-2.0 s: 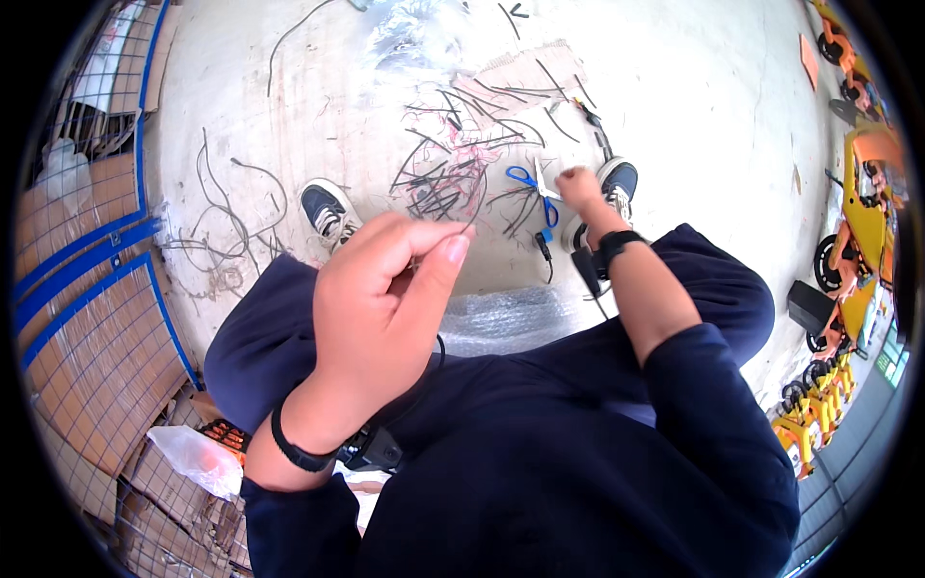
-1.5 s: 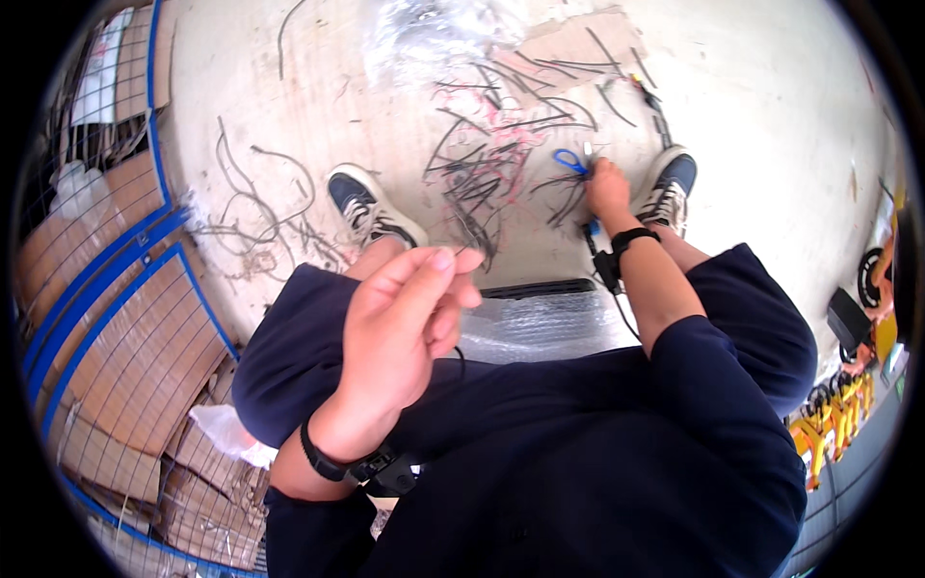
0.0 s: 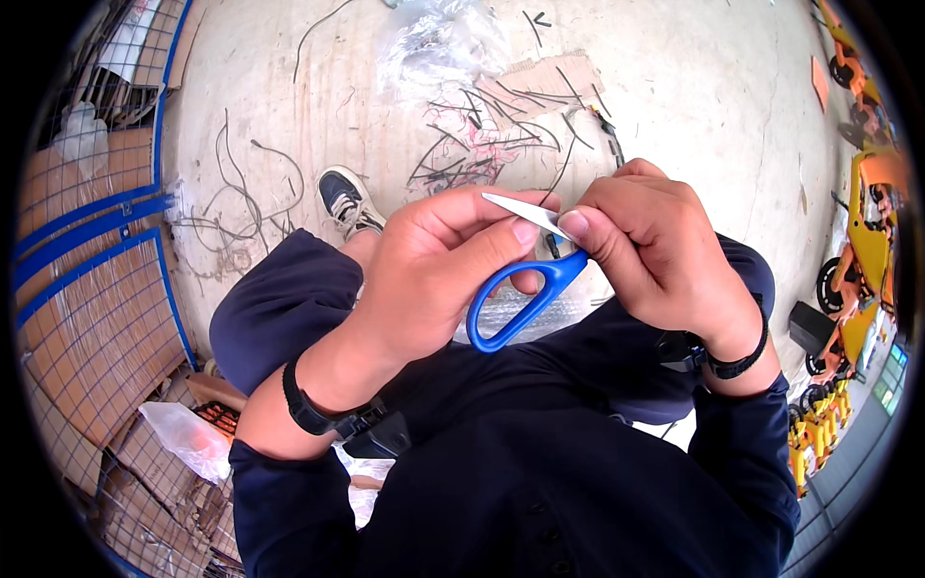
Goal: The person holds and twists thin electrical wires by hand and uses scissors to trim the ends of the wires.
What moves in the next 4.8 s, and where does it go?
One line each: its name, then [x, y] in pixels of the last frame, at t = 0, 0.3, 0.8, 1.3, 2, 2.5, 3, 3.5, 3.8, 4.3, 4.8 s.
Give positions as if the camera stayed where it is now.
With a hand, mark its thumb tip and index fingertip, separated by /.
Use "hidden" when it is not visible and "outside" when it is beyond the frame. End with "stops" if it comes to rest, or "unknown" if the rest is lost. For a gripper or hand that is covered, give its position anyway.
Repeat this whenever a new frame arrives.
blue-handled scissors: [567, 251] [568, 250] [577, 259] [569, 264] [574, 256] [610, 190] [571, 268] [572, 258] [609, 195] [570, 273] [574, 274]
thin black wire: [551, 191] [548, 188] [547, 185] [552, 199] [544, 190] [525, 198] [541, 192] [537, 188] [535, 191] [549, 204] [548, 201]
left hand: [526, 221]/[551, 203] [522, 223]/[547, 211] [519, 213]/[542, 191] [523, 233]/[546, 213] [522, 230]/[538, 228] [521, 232]/[536, 216] [515, 233]/[535, 202] [514, 225]/[530, 212] [503, 225]/[525, 202] [517, 247]/[541, 222] [514, 244]/[537, 214]
right hand: [574, 220]/[583, 237] [577, 217]/[582, 229] [583, 234]/[603, 247] [573, 241]/[598, 259] [575, 229]/[602, 247] [613, 166]/[626, 203] [574, 246]/[587, 255] [574, 234]/[586, 244] [612, 177]/[617, 199] [575, 252]/[590, 256] [582, 245]/[595, 250]

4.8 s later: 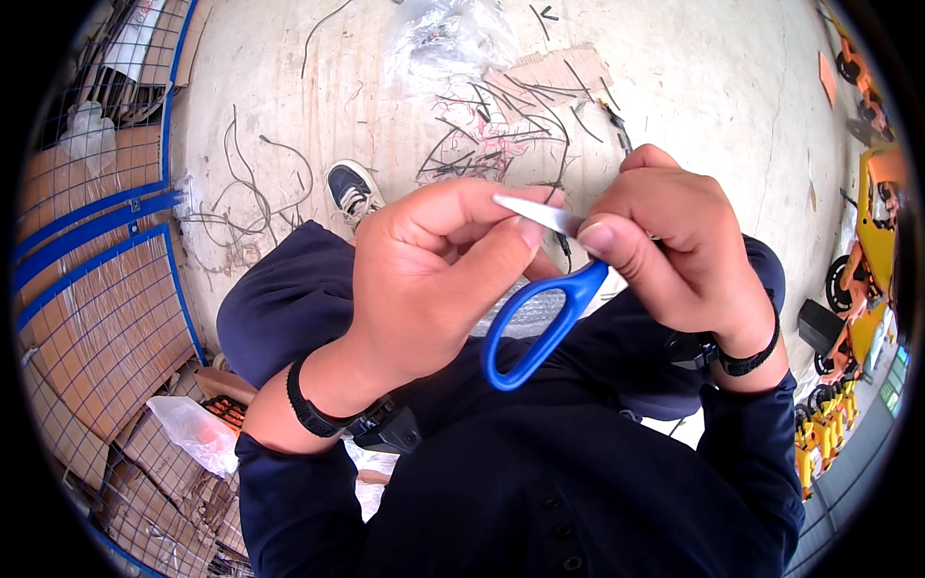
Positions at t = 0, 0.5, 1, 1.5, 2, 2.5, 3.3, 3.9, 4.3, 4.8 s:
blue-handled scissors: [584, 260] [583, 134] [554, 185] [575, 203] stops
thin black wire: [556, 185] [518, 158] [513, 136] [564, 163] [591, 184] [588, 217] [588, 205] [589, 219] [588, 208] [592, 229]
left hand: [522, 227]/[545, 198] [492, 188]/[516, 165] [491, 151]/[512, 144] [540, 173]/[562, 166] [553, 213]/[565, 191] [561, 227]/[564, 212] [560, 206]/[564, 195] [565, 235]/[557, 226] [560, 224]/[562, 208] [564, 244]/[560, 231]
right hand: [591, 229]/[604, 236] [583, 146]/[592, 138] [560, 181]/[568, 167] [583, 158]/[564, 131] [606, 167]/[605, 199] [608, 195]/[613, 245] [608, 207]/[602, 219] [606, 213]/[599, 226] [607, 194]/[607, 232] [612, 218]/[612, 254]

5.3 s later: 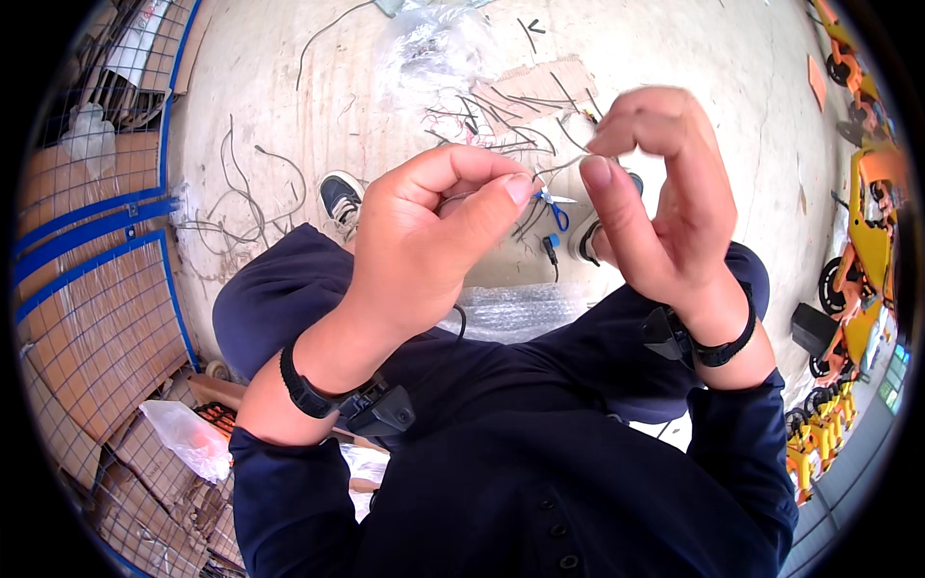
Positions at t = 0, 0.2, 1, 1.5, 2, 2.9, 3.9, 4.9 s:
thin black wire: [554, 169] [531, 166] [533, 178] [550, 183] [545, 206] [536, 187] [532, 237] [544, 285]
left hand: [521, 190]/[527, 183] [514, 185]/[521, 179] [521, 198]/[524, 184] [528, 202]/[535, 189] [531, 209]/[536, 196] [529, 206]/[538, 158] [515, 219]/[504, 248] [511, 259]/[499, 298]
right hand: [586, 165]/[597, 150] [557, 187]/[562, 165] [549, 189]/[553, 168] [564, 181]/[563, 174] [620, 110]/[616, 106] [555, 170]/[552, 164] [548, 240]/[529, 238] [593, 277]/[566, 294]

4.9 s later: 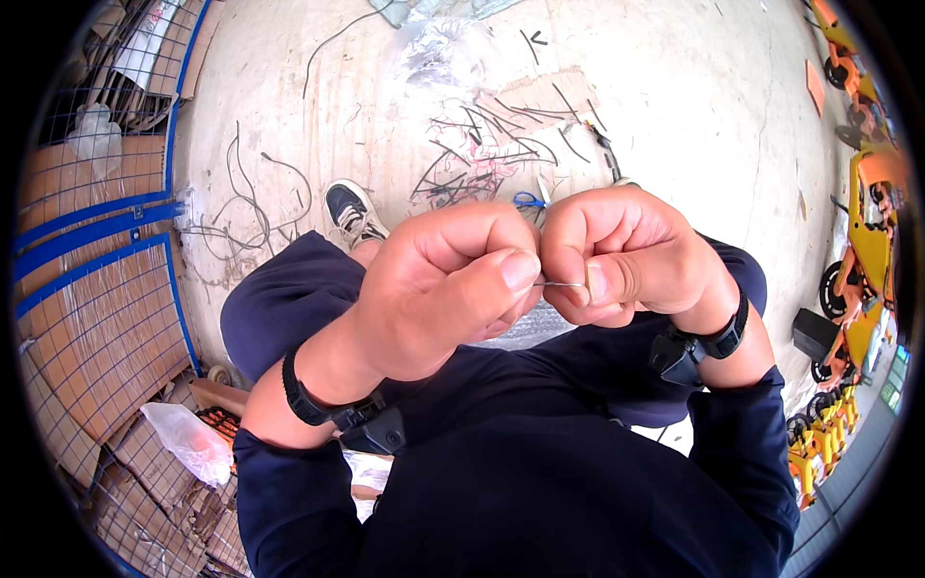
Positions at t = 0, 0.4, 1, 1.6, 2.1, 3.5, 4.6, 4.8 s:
thin black wire: [551, 283] [555, 269] [553, 213] [547, 159] [570, 78] [533, 223] [516, 211] [529, 204]
left hand: [520, 259]/[509, 296] [506, 240]/[506, 274] [527, 223]/[527, 211] [437, 174]/[431, 176] [363, 110]/[347, 112] [493, 222]/[510, 279] [500, 214]/[488, 234] [530, 234]/[504, 235]
right hand: [596, 275]/[571, 292] [606, 264]/[577, 285] [591, 188]/[569, 210] [706, 135]/[680, 171] [730, 80]/[709, 96] [573, 201]/[546, 238] [539, 219]/[531, 229] [539, 219]/[533, 221]

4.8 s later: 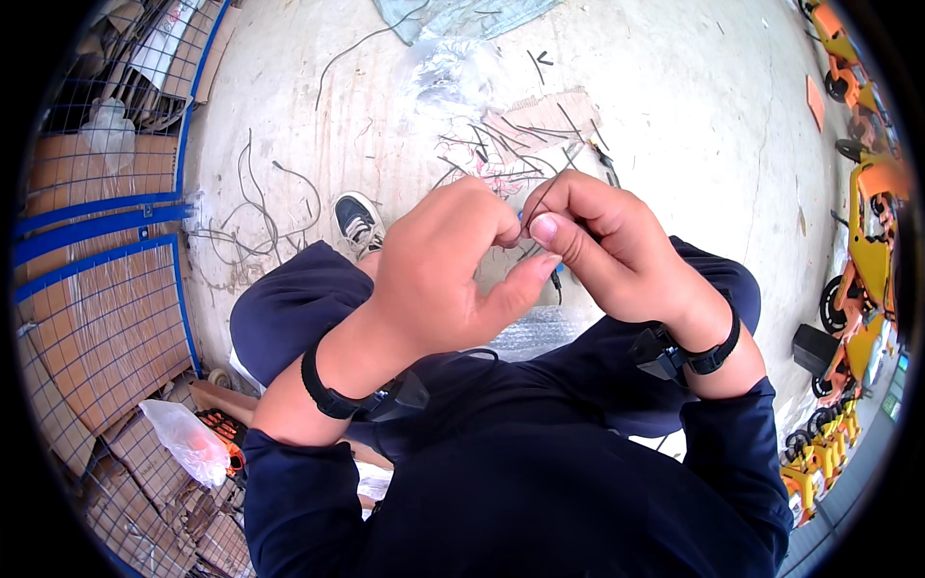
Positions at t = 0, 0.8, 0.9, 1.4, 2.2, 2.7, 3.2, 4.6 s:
thin black wire: [530, 214] [530, 217] [525, 217] [527, 233] [524, 199] [526, 218] [515, 192] [545, 260]
left hand: [531, 240]/[507, 242] [516, 223]/[502, 229] [514, 219]/[500, 227] [503, 223]/[517, 251] [479, 205]/[502, 229] [512, 226]/[502, 234] [469, 198]/[471, 215] [518, 258]/[515, 282]
right hand: [539, 228]/[533, 231] [541, 224]/[533, 217] [539, 231]/[532, 224] [557, 230]/[536, 244] [585, 198]/[559, 213] [536, 239]/[529, 230] [560, 203]/[549, 206] [573, 246]/[553, 274]

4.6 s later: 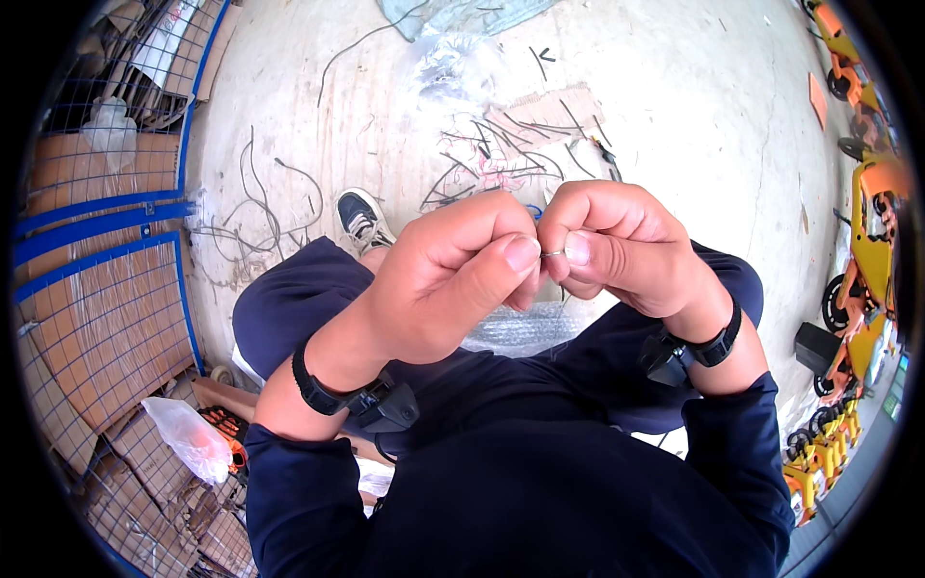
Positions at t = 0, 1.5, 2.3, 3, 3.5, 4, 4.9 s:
thin black wire: [549, 254] [534, 219] [545, 303] [558, 359] [556, 273] [540, 219] [538, 238]
left hand: [522, 252]/[519, 276] [536, 235]/[517, 234] [526, 294]/[497, 330] [513, 355]/[473, 380] [546, 278]/[512, 291] [544, 238]/[515, 241] [541, 259]/[506, 260]
right hand: [577, 241]/[558, 269] [559, 239]/[559, 234] [559, 293]/[547, 306] [601, 323]/[577, 351] [563, 270]/[559, 285] [564, 251]/[551, 238] [568, 244]/[559, 238]

